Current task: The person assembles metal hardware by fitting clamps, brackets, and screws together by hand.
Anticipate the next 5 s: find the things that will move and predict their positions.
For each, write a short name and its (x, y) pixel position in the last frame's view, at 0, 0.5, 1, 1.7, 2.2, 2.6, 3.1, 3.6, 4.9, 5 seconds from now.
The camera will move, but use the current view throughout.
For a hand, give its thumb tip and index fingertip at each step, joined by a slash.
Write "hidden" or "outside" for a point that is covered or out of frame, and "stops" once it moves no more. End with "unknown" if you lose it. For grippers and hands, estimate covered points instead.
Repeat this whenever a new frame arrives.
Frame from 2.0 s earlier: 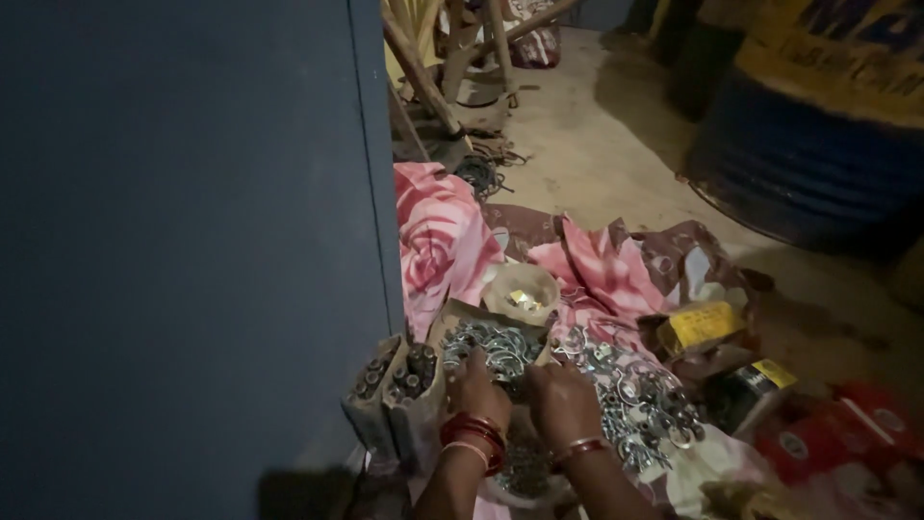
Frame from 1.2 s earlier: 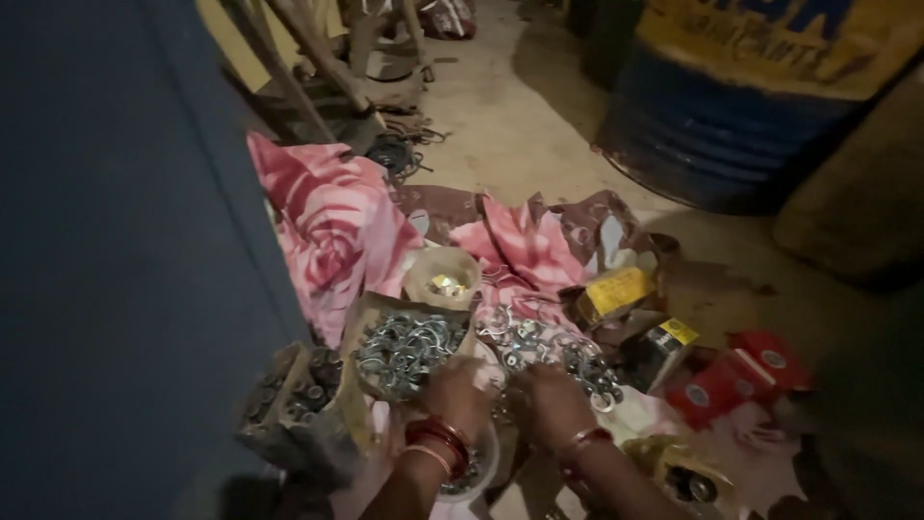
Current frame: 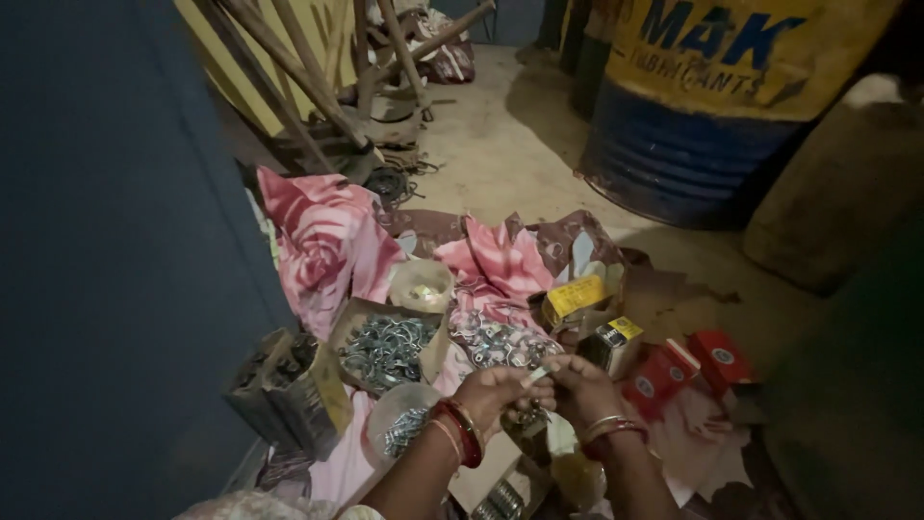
curved silver metal clamp: (536, 376) (518, 390) hidden hidden hidden hidden hidden hidden hidden hidden
left hand: (526, 380)/(534, 381) (510, 399)/(512, 401) (428, 374)/(434, 369) (412, 340)/(399, 333) (496, 388)/(499, 372) (534, 390)/(534, 383) (509, 360)/(507, 334) (534, 353)/(536, 357) (525, 331)/(536, 373) (524, 335)/(530, 378)
right hand: (553, 364)/(545, 363) (529, 370)/(513, 378) (457, 388)/(457, 385) (423, 349)/(426, 349) (514, 393)/(513, 386) (548, 387)/(550, 379) (564, 355)/(559, 358) (581, 345)/(572, 344) (571, 343)/(557, 338) (572, 344)/(562, 332)

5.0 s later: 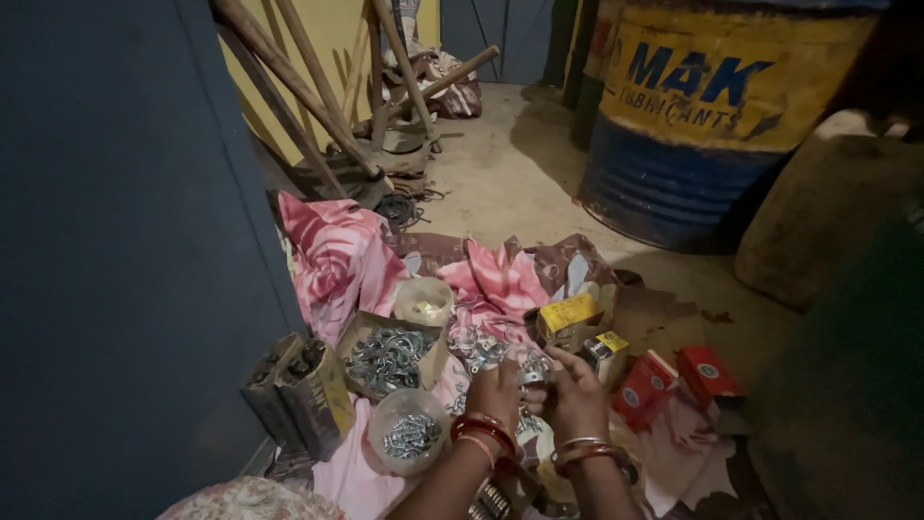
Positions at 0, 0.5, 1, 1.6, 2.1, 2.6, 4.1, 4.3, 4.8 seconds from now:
curved silver metal clamps: (533, 373) (518, 371) (497, 381) hidden hidden hidden hidden hidden hidden
left hand: (511, 350)/(518, 392) (504, 348)/(508, 381) (483, 357)/(481, 387) (415, 368)/(401, 388) (405, 357)/(398, 337) (403, 374)/(392, 354) (516, 405)/(519, 381) (530, 416)/(532, 397) (542, 412)/(545, 396)
right hand: (554, 358)/(547, 348) (535, 365)/(534, 359) (506, 391)/(510, 369) (437, 383)/(445, 384) (410, 357)/(417, 359) (413, 367)/(423, 364) (545, 390)/(542, 386) (564, 402)/(564, 392) (558, 396)/(562, 394)

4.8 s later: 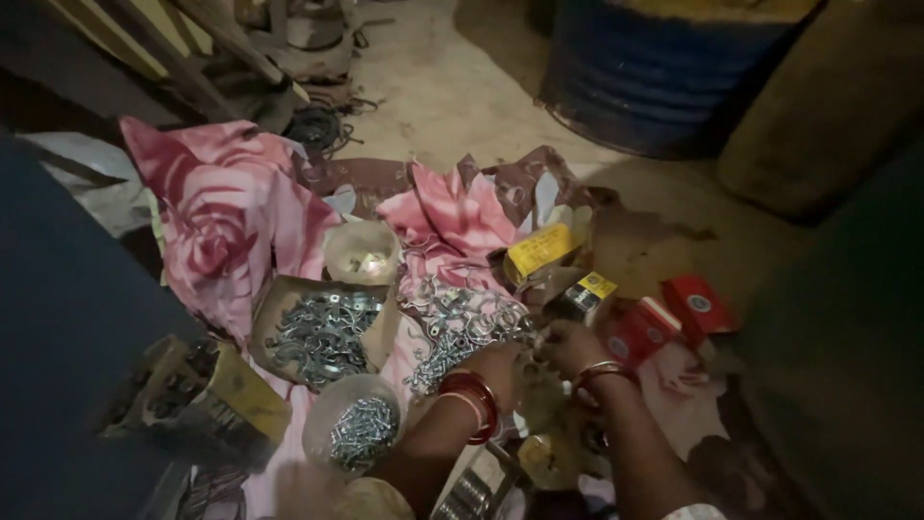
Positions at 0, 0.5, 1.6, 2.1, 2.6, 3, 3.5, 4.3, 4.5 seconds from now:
left hand: (522, 378)/(523, 355) (551, 419)/(556, 410) (582, 427)/(587, 408) (516, 389)/(511, 373) (505, 393)/(506, 376) (471, 478)/(473, 464) outside/(492, 488) (471, 493)/(486, 471) (481, 443)/(496, 422)
right hand: (537, 348)/(541, 345) (633, 405)/(637, 402) (598, 397)/(602, 388) (535, 383)/(528, 377) (511, 378)/(515, 377) (490, 469)/(495, 453) (496, 483)/(514, 474) (490, 475)/(505, 466) (505, 425)/(506, 419)

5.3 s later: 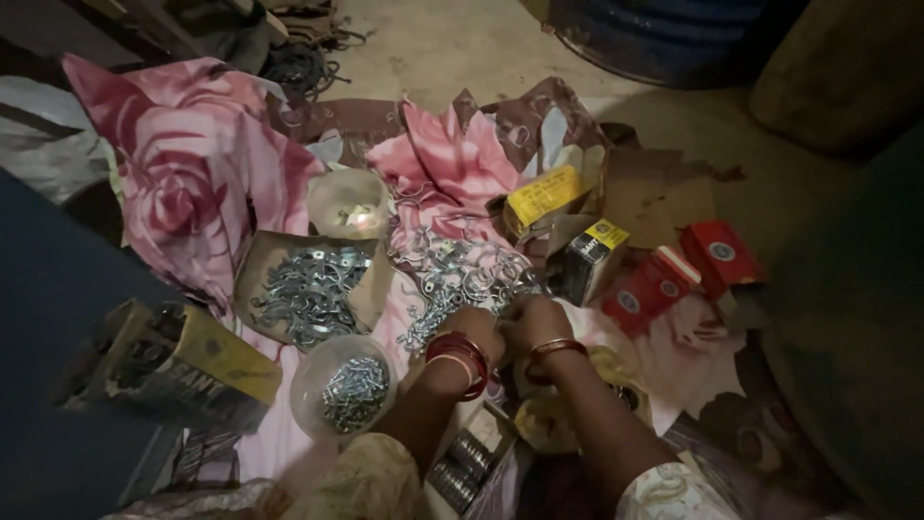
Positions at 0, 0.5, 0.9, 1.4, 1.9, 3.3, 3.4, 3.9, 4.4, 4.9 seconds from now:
small yellowish plastic bag: (549, 423) (563, 411) (572, 413) (565, 409) (557, 411) (554, 423) (560, 421) (567, 414) (552, 400) hidden
left hand: (495, 339)/(485, 339) (539, 394)/(541, 391) (524, 462)/(517, 452) (540, 413)/(529, 400) (528, 407)/(528, 399) (532, 385)/(534, 366) (530, 395)/(530, 379) (546, 415)/(533, 387) (519, 378)/(512, 376) (480, 354)/(474, 351)
right hand: (502, 328)/(510, 323) (561, 377)/(565, 367) (569, 418)/(571, 395) (560, 403)/(565, 392) (562, 371)/(572, 364) (566, 380)/(572, 372) (572, 399)/(575, 386) (568, 407)/(564, 396) (553, 354)/(556, 344) (492, 369)/(487, 340)

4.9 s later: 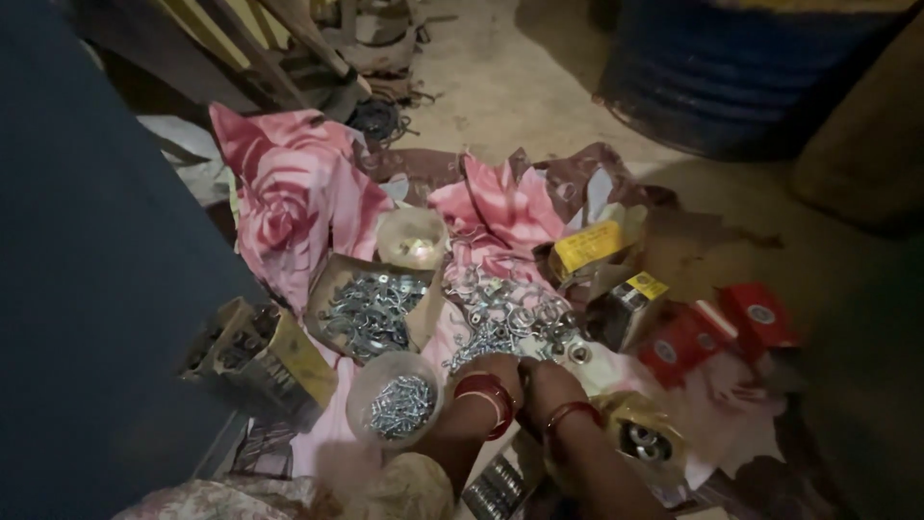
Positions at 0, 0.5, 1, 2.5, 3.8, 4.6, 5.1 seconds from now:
left hand: (514, 382)/(508, 380) (515, 406)/(519, 390) (428, 388)/(438, 374) (502, 384)/(506, 375) (507, 397)/(516, 355) (450, 370)/(470, 346) (423, 402)/(425, 386)
right hand: (524, 399)/(520, 371) (534, 373)/(538, 366) (449, 375)/(454, 372) (528, 369)/(537, 374) (532, 355)/(534, 351) (468, 355)/(472, 354) (432, 399)/(434, 388)

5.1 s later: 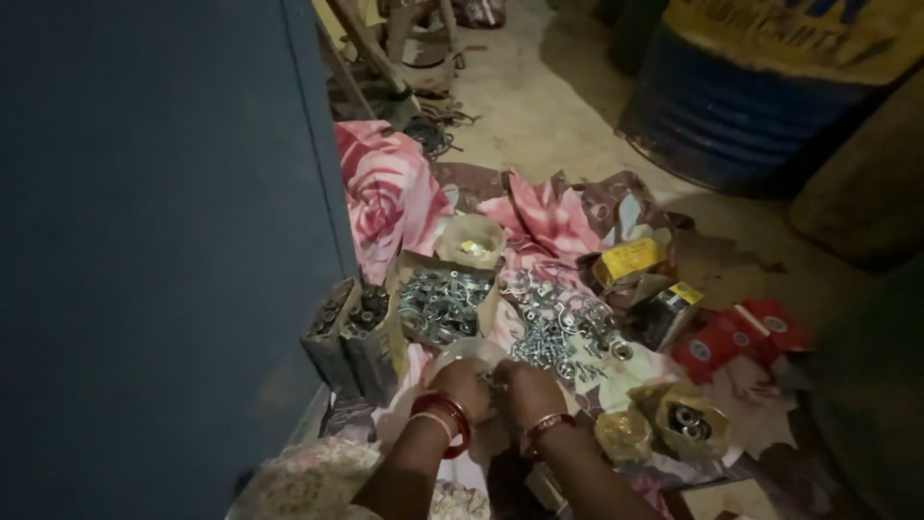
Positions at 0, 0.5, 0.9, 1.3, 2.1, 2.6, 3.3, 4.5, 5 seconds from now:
small bunch of silver screws: (491, 380) (527, 365) hidden hidden hidden hidden hidden hidden hidden
left hand: (486, 394)/(484, 381) (522, 365)/(525, 353) (556, 379)/(567, 373) (568, 388)/(571, 358) (507, 349)/(491, 344) (577, 367)/(583, 351) (578, 360)/(590, 338) (498, 347)/(506, 351) (496, 365)/(501, 357)
right hand: (499, 389)/(499, 380) (538, 376)/(528, 363) (587, 369)/(587, 363) (571, 365)/(573, 364) (506, 369)/(510, 369) (582, 374)/(585, 365) (580, 349)/(575, 348) (511, 338)/(519, 365) (520, 355)/(522, 367)

